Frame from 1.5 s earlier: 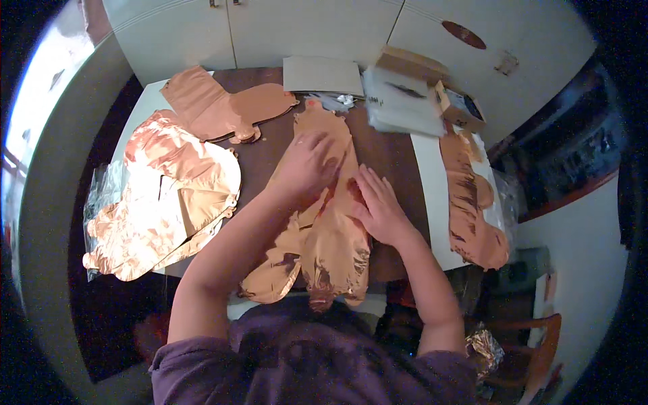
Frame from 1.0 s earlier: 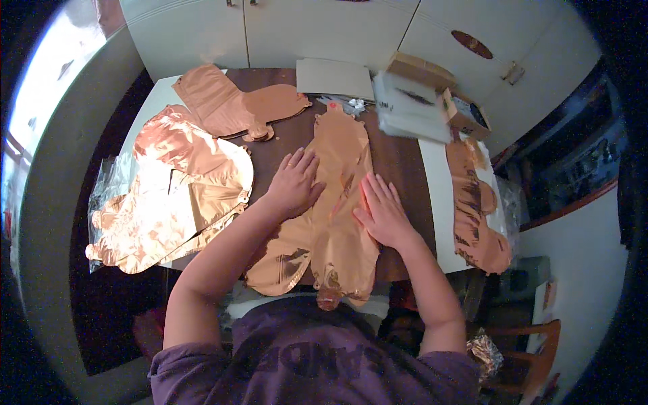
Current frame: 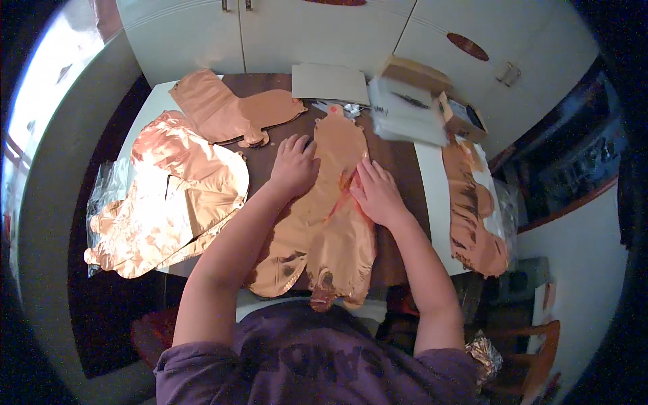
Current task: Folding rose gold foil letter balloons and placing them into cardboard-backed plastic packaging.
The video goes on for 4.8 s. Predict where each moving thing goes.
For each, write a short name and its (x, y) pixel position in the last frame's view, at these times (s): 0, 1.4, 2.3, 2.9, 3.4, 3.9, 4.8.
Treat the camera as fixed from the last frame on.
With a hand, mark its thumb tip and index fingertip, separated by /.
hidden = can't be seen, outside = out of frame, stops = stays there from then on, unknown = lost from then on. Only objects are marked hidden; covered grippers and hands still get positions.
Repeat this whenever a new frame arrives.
rose gold foil letter balloon bundle: (329, 211) (328, 213) (332, 214) (335, 209) (334, 221) (340, 223) (350, 215)
left hand: (317, 161)/(314, 143) (335, 224)/(340, 193) (335, 221)/(340, 190) (366, 169)/(366, 155) (281, 254)/(275, 252) (306, 289)/(303, 282) (349, 241)/(338, 199)
right hand: (353, 187)/(362, 163) (350, 228)/(361, 198) (345, 247)/(356, 209) (343, 250)/(354, 213) (357, 264)/(366, 225) (363, 241)/(367, 205) (365, 219)/(366, 205)

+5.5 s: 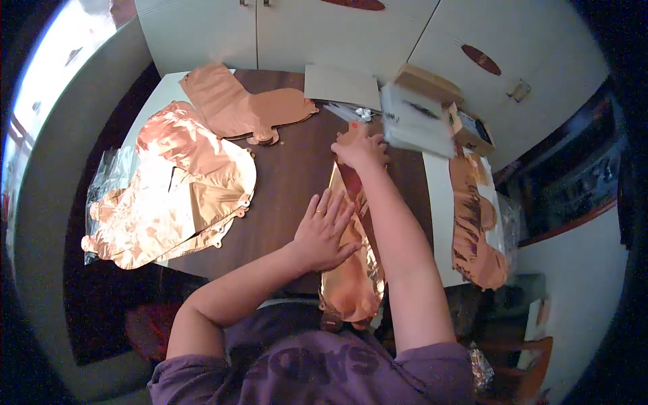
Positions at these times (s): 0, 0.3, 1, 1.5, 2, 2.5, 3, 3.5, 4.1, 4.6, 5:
rose gold foil letter balloon bundle: (355, 218) (355, 219) (359, 224) (361, 229) (358, 227) (360, 227) (361, 227) (367, 226) (365, 228) (362, 222) (361, 228)
left hand: (357, 243)/(352, 201) (358, 243)/(352, 202) (360, 240)/(351, 197) (358, 225)/(354, 191) (348, 208)/(347, 177) (349, 223)/(347, 181) (358, 257)/(351, 211) (357, 253)/(352, 212) (353, 227)/(352, 195) (352, 189)/(350, 159) (356, 241)/(351, 202)
right hand: (335, 147)/(368, 126) (339, 142)/(369, 129) (363, 189)/(372, 181) (321, 282)/(327, 260) (306, 309)/(319, 272) (376, 254)/(382, 229) (376, 250)/(380, 225) (343, 282)/(352, 277) (319, 283)/(330, 255) (315, 290)/(327, 256) (375, 139)/(376, 142)

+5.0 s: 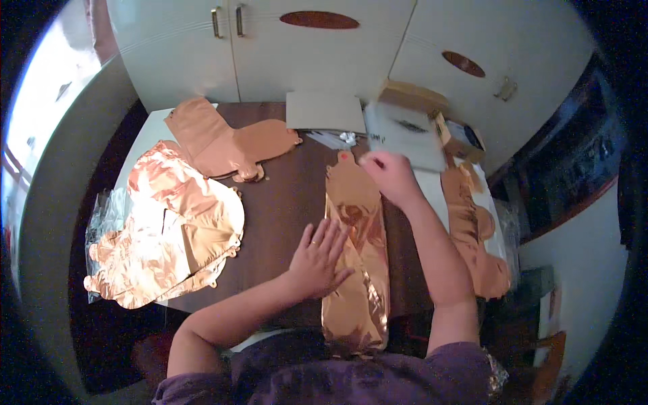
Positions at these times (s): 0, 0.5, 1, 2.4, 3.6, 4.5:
rose gold foil letter balloon bundle: (356, 255) (355, 251) (357, 251) (354, 303) (344, 253) (340, 243)
cardboard backing card printed FALL: (324, 111) (325, 111) (353, 74) (356, 258) (345, 261) (392, 178)
left hand: (352, 269)/(344, 230) (359, 273)/(348, 233) (357, 269)/(344, 226) (327, 294)/(348, 270) (347, 315)/(366, 285) (345, 330)/(360, 290)
right hand: (362, 165)/(365, 167) (303, 132)/(305, 124) (389, 91)/(389, 96) (381, 316)/(376, 306) (370, 272)/(383, 244) (440, 180)/(438, 179)

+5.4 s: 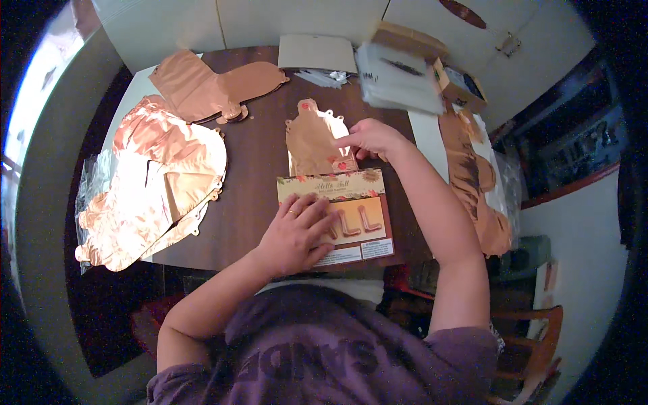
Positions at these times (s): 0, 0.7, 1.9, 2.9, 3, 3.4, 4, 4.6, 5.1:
rose gold foil letter balloon bundle: (319, 152) (333, 211) (386, 199) (340, 216) (338, 216) (339, 221) (337, 222) (341, 224) (339, 236)
cardboard backing card printed FALL: (335, 218) (338, 229) (392, 208) (339, 227) (339, 227) (340, 232) (336, 234) (334, 234) (335, 242)
left hand: (328, 245)/(337, 213) (317, 224)/(319, 185) (279, 219)/(278, 173) (317, 251)/(326, 211) (313, 249)/(322, 207) (300, 250)/(318, 207) (320, 253)/(319, 204) (341, 241)/(336, 188) unknown
right hand: (335, 148)/(345, 148) (366, 211)/(351, 196) (394, 257)/(399, 240) (349, 251)/(370, 215) (346, 252)/(369, 216) (389, 237)/(395, 221) (375, 239)/(383, 224) (373, 232)/(383, 213) (376, 286)/(372, 283)

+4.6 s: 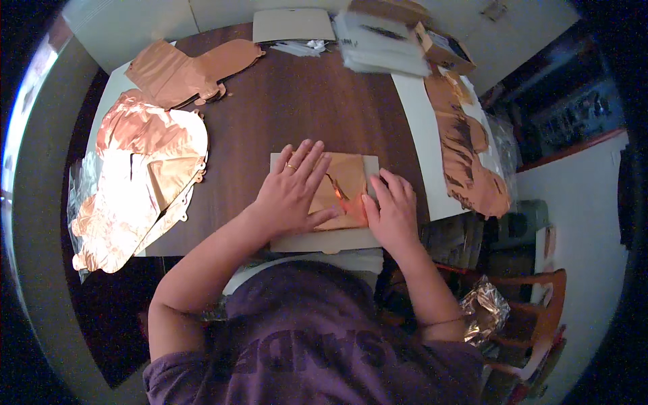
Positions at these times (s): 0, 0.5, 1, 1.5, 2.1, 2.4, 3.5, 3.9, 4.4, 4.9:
rose gold foil letter balloon bundle: (332, 192) (331, 204) (331, 216) (329, 216) (324, 207) (330, 200) (309, 204) (307, 204) (308, 202) (315, 199)
cardboard backing card printed FALL: (326, 204) (329, 211) (331, 222) (331, 223) (327, 215) (328, 210) (314, 214) (318, 214) (317, 212) (321, 209)
right hand: (366, 198)/(375, 177) (375, 254)/(370, 252) (351, 242)/(355, 224) (348, 253)/(355, 231) (339, 240)/(343, 227) (340, 234)/(346, 219) (311, 202)/(329, 161) (313, 199)/(330, 159) (314, 199)/(331, 159) (325, 187)/(338, 152)

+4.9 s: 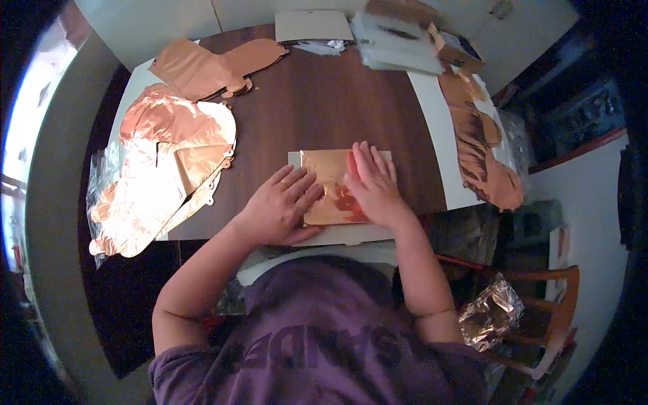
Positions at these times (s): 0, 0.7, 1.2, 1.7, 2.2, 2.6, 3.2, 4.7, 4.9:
rose gold foil letter balloon bundle: (336, 187) (339, 181) (340, 179) (336, 178) (340, 182) (335, 168) (345, 183) (330, 176) (332, 179)
cardboard backing card printed FALL: (342, 197) (398, 225) (355, 140) (333, 195) (333, 195) (333, 195) (333, 195) (324, 179) (335, 190)
clear straw with small white ribbon roll: hidden hidden hidden hidden (345, 58) (403, 155) hidden hidden hidden
left hand: (316, 229)/(319, 186) (303, 205)/(318, 177) (304, 201)/(317, 176) (307, 209)/(317, 180) (308, 207)/(319, 180) (302, 197)/(317, 169) (313, 186)/(328, 166) (304, 202)/(301, 137) (317, 201)/(297, 141)
right hand: (346, 176)/(358, 145) (450, 238)/(444, 231) (405, 172)/(409, 175) (375, 110)/(383, 120) (354, 69)/(358, 70) (409, 158)/(411, 153) (364, 248)/(359, 205) (337, 168)/(352, 136) (336, 172)/(351, 138)

